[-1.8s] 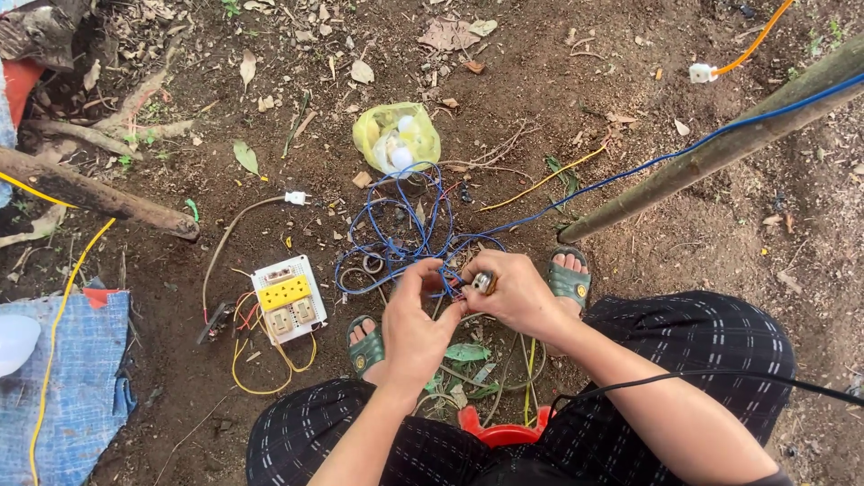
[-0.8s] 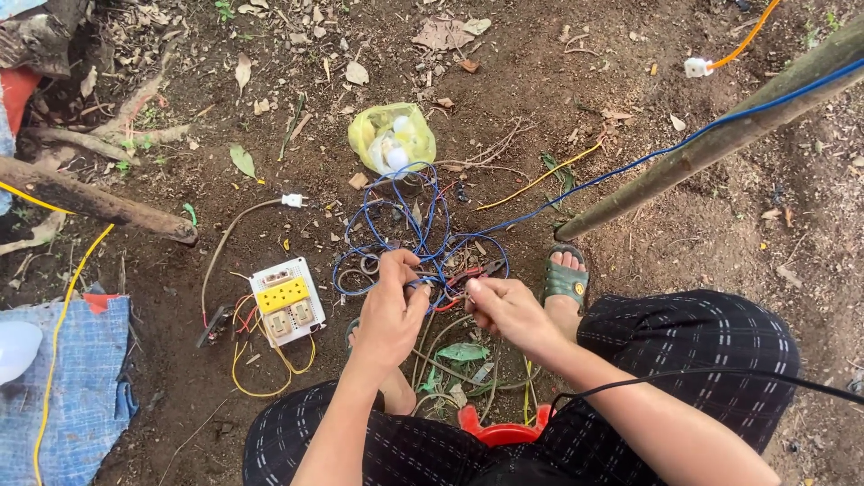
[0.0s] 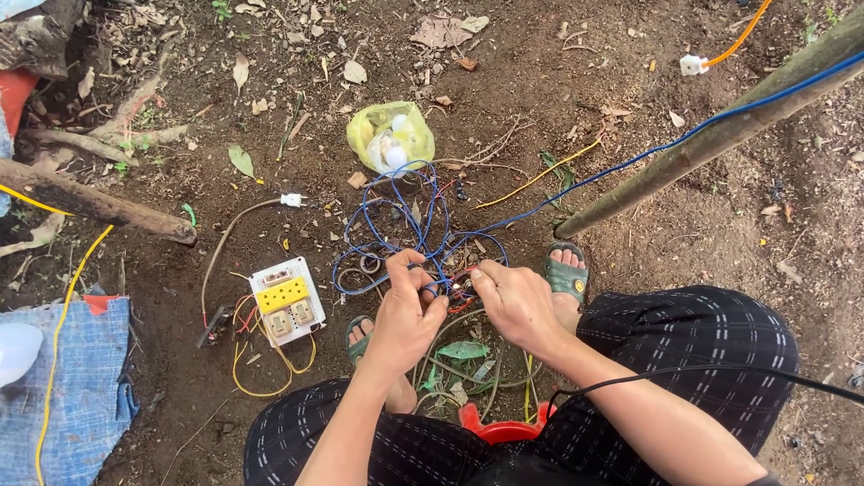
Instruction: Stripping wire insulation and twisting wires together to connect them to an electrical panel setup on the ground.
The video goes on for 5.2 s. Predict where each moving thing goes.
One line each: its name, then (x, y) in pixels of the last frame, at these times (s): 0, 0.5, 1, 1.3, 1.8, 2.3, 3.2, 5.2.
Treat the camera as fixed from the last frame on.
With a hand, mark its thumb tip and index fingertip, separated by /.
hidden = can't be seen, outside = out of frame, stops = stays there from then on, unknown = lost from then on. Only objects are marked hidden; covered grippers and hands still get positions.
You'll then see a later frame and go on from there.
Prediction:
orange lighter with metal top: hidden hidden (472, 286) (487, 288) (500, 260) (472, 302) (464, 325) (497, 291)
left hand: (437, 300)/(423, 262) (437, 305)/(421, 263) (444, 312)/(430, 269) (438, 307)/(422, 265) (426, 290)/(422, 273) (434, 298)/(437, 290) (438, 301)/(438, 312) unknown
right hand: (475, 271)/(485, 294) (477, 270)/(468, 269) (460, 293)/(458, 276) (461, 300)/(453, 273) (482, 276)/(483, 245) (452, 291)/(452, 282) (447, 303)/(457, 309) (471, 296)/(469, 291)

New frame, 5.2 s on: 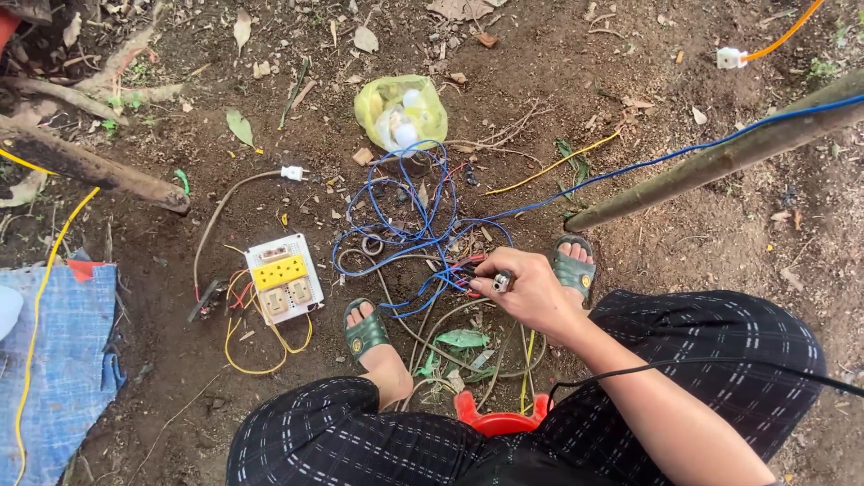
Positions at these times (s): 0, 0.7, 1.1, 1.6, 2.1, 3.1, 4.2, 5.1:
orange lighter with metal top: (504, 281) (459, 341) (464, 299) (512, 251) (517, 248) (534, 240) hidden hidden
long tangled blue wire: (419, 238) (417, 229) (410, 220) (410, 207) (415, 203) (428, 192) (424, 220) (428, 218)
small black electrical connector: (470, 175) (470, 175) (470, 175) (470, 175) (462, 182) (493, 174) (486, 280) (482, 266)
right hand: (476, 285)/(475, 279) (440, 355)/(439, 349) (443, 313)/(432, 302) (506, 255)/(513, 243) (471, 196)/(473, 192) (502, 187)/(481, 175) (489, 287)/(517, 295) (485, 267)/(484, 265)

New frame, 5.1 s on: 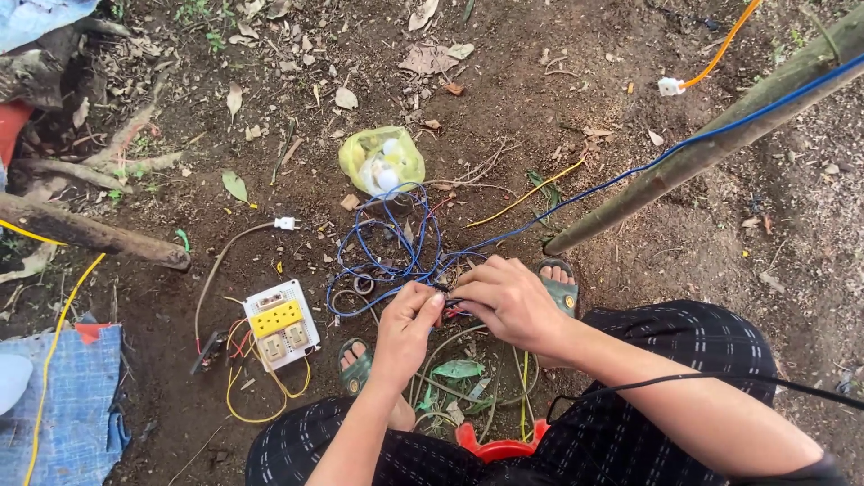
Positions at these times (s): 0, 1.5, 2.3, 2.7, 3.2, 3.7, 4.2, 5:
small black electrical connector: (451, 302) (455, 300) (465, 296) (479, 268) (451, 295) (454, 295) (463, 288) (451, 289)
left hand: (435, 294)/(435, 328) (459, 325)/(453, 317) (466, 327)/(466, 324) (459, 320)/(463, 324) (447, 309)/(458, 303) (452, 316)/(458, 314) (460, 321)/(461, 331) (456, 321)/(456, 324)
right hand: (460, 302)/(459, 299) (467, 311)/(467, 309) (471, 294)/(469, 308) (486, 274)/(482, 272) (464, 306)/(459, 299) (465, 307)/(463, 302) (477, 281)/(468, 288) (464, 292)/(463, 294)

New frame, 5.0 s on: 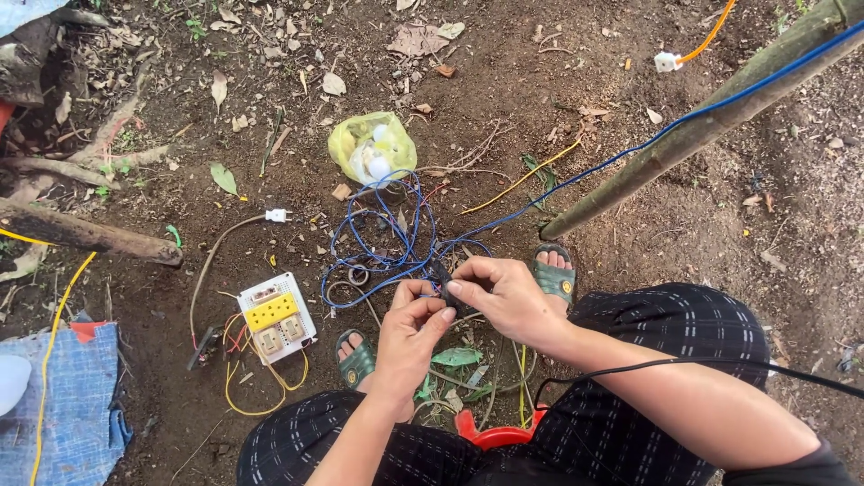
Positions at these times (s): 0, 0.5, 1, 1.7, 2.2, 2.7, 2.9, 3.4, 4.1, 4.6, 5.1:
small black electrical connector: (445, 283) (433, 283) (435, 289) (430, 291) (436, 283) (460, 284) (458, 283) (451, 294) (454, 295) (452, 300) (460, 294)
left hand: (452, 315)/(452, 318) (435, 303)/(438, 307) (439, 307)/(440, 317) (437, 306)/(435, 323) (438, 300)/(442, 308) (451, 315)/(453, 305) (442, 312)/(444, 305) (447, 314)/(444, 306) (443, 310)/(444, 309) (446, 319)/(443, 309) (434, 303)/(439, 302)
right hand: (459, 286)/(458, 288) (451, 309)/(449, 299) (452, 317)/(448, 302) (449, 311)/(451, 307) (463, 284)/(454, 280) (467, 294)/(462, 297) (469, 296)/(471, 296) (462, 312)/(462, 306) (465, 308)/(463, 308) (465, 318)/(463, 313) (465, 307)/(459, 305)

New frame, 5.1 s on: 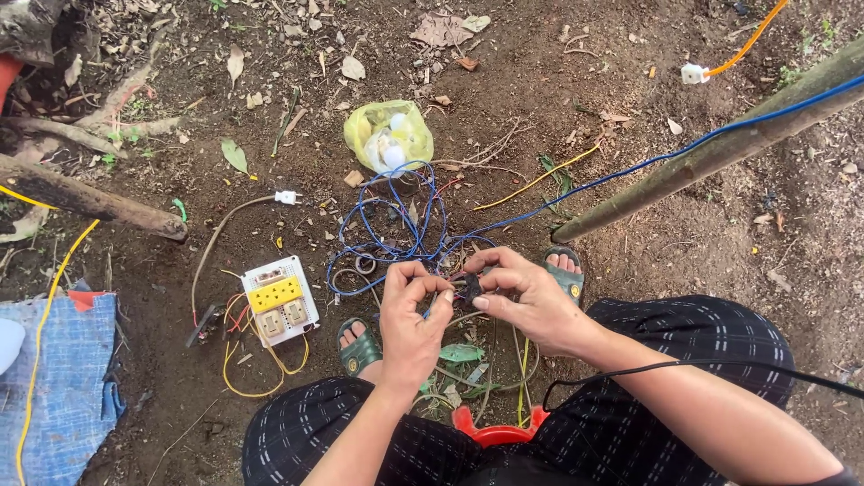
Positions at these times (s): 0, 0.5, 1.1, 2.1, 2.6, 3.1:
left hand: (446, 296)/(450, 295) (458, 307)/(457, 296) (458, 311)/(454, 299) (460, 306)/(459, 295) (461, 306)/(457, 299) (453, 296)/(454, 300)

